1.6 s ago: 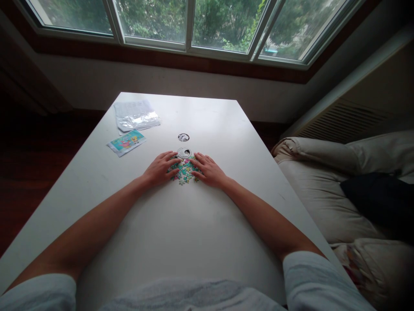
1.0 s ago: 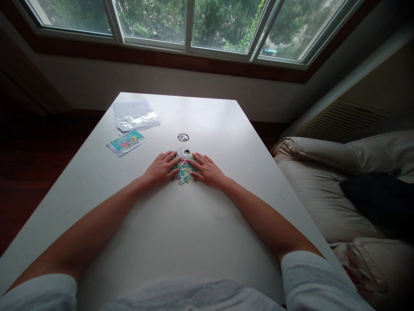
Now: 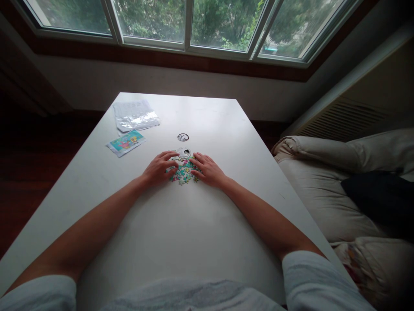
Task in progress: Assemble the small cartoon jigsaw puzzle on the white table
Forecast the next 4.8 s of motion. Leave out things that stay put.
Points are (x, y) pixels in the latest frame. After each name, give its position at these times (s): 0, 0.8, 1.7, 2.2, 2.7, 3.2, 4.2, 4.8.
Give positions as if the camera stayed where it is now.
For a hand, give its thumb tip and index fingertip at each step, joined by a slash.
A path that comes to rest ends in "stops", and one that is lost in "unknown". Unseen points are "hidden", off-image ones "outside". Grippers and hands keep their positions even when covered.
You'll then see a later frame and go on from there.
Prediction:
left hand: (177, 169)/(179, 169) (179, 171)/(181, 165) (177, 168)/(180, 167) (179, 167)/(181, 167) (180, 169)/(183, 163) (182, 175)/(183, 159) (178, 164)/(181, 159) (177, 158)/(177, 155)

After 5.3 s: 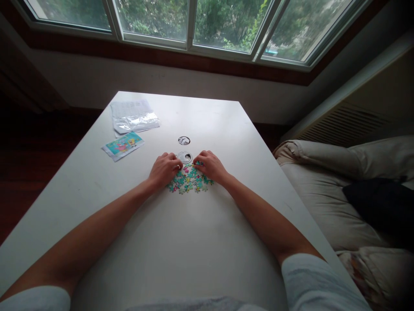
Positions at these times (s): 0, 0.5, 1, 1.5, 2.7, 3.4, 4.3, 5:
pile of colorful puzzle pieces: (188, 179) (188, 179) (188, 179) (189, 179) (183, 172) (180, 173) (171, 172) (171, 172)
left hand: (179, 167)/(182, 169) (182, 169)/(183, 168) (183, 169)/(180, 168) (185, 181)/(182, 161) (174, 179)/(177, 162) (173, 176)/(176, 177) (177, 193)/(180, 196) (180, 205)/(179, 192)
right hand: (195, 166)/(193, 164) (196, 166)/(194, 166) (194, 164)/(190, 164) (194, 168)/(190, 169) (185, 185)/(183, 187) (191, 177)/(186, 178) (184, 175)/(181, 173) (183, 175)/(180, 173)

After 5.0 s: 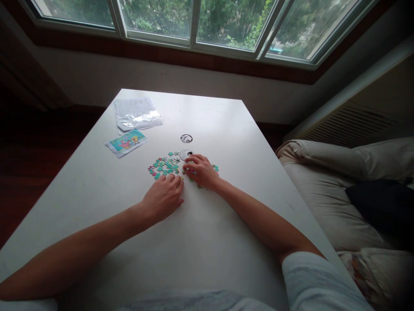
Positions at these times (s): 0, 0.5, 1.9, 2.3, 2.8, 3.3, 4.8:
left hand: (183, 200)/(182, 187) (185, 203)/(185, 186) (183, 202)/(180, 191) (182, 203)/(178, 192) (184, 208)/(182, 193) (189, 204)/(186, 188) (188, 207)/(182, 192)
right hand: (187, 172)/(183, 169) (187, 171)/(185, 170) (186, 179)/(186, 180) (186, 182)/(183, 180) (183, 174)/(184, 176) (186, 171)/(183, 173) (182, 177)/(181, 176)

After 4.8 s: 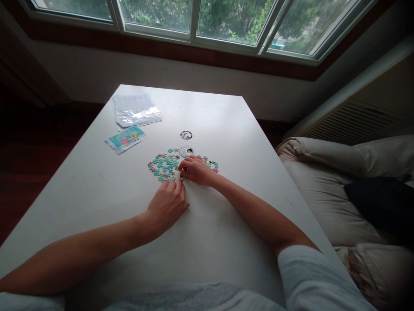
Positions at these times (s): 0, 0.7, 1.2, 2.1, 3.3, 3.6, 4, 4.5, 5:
left hand: (188, 203)/(182, 188) (186, 199)/(182, 183) (185, 200)/(182, 183) (186, 201)/(185, 183) (186, 199)/(185, 183) (188, 200)/(189, 185) (181, 186)/(180, 174) (180, 178)/(180, 177) (180, 177)/(180, 173)
right hand: (181, 173)/(180, 172) (192, 172)/(192, 171) (191, 172)/(187, 173) (190, 173)/(188, 170) (189, 169)/(189, 170) (198, 157)/(198, 159) (208, 157)/(206, 159) (189, 180)/(190, 172) (188, 180)/(188, 172)

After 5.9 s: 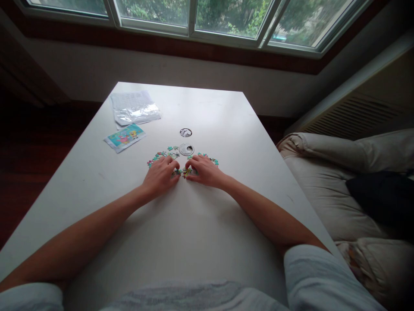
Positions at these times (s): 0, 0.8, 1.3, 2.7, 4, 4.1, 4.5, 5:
right hand: (187, 177)/(187, 170) (188, 178)/(188, 170) (188, 177)/(188, 170) (193, 170)/(194, 168) (188, 177)/(189, 169) stops

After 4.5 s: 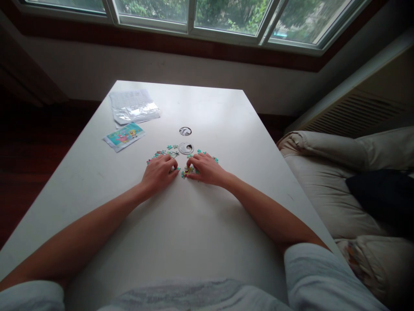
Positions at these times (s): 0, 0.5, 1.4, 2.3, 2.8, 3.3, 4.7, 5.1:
left hand: (177, 170)/(176, 169) (175, 168)/(177, 169) (177, 169)/(179, 168) (168, 158)/(170, 157) (160, 153)/(164, 153) (161, 154)/(166, 152) (173, 175)/(172, 170) (168, 172)/(170, 171)
right hand: (187, 176)/(189, 168) (187, 177)/(187, 169) (186, 177)/(187, 169) (214, 152)/(212, 152) (211, 150)/(208, 150) stops

